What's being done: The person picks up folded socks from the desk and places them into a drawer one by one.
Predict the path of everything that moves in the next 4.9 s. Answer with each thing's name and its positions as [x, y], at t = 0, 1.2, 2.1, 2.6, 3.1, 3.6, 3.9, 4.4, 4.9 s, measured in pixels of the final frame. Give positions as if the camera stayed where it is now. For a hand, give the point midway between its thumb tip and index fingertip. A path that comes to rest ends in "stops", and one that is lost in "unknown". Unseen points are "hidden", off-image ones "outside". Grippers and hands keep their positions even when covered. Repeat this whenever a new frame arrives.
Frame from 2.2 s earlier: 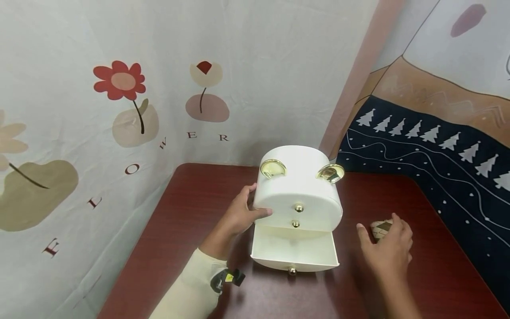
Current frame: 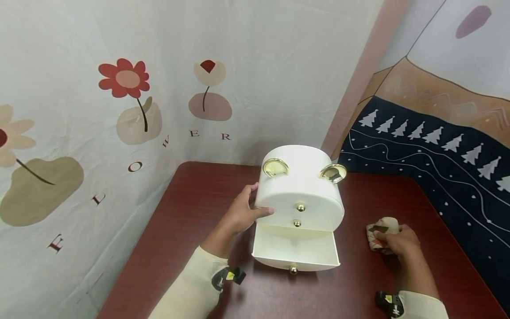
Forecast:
folded beige argyle socks: [382, 235] [376, 226] [352, 239] [332, 238] [318, 238] [308, 242] [300, 244] [294, 246] [289, 246]
right hand: [380, 233] [375, 223] [349, 239] [330, 239] [316, 239] [306, 241] [300, 242] [297, 249] [294, 249]

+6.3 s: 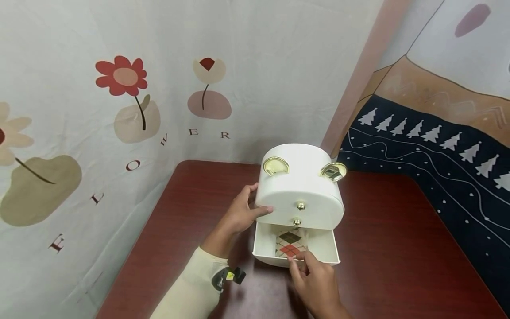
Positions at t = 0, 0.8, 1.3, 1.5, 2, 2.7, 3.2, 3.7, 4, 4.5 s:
white drawer with gold knob: [296, 249] [296, 250] [296, 245] [295, 245] [294, 239] [294, 235] [293, 232] [293, 230] [292, 230] hidden
right hand: [286, 260] [287, 274] [283, 264] [283, 261] [283, 253] [282, 247] [284, 241] stops

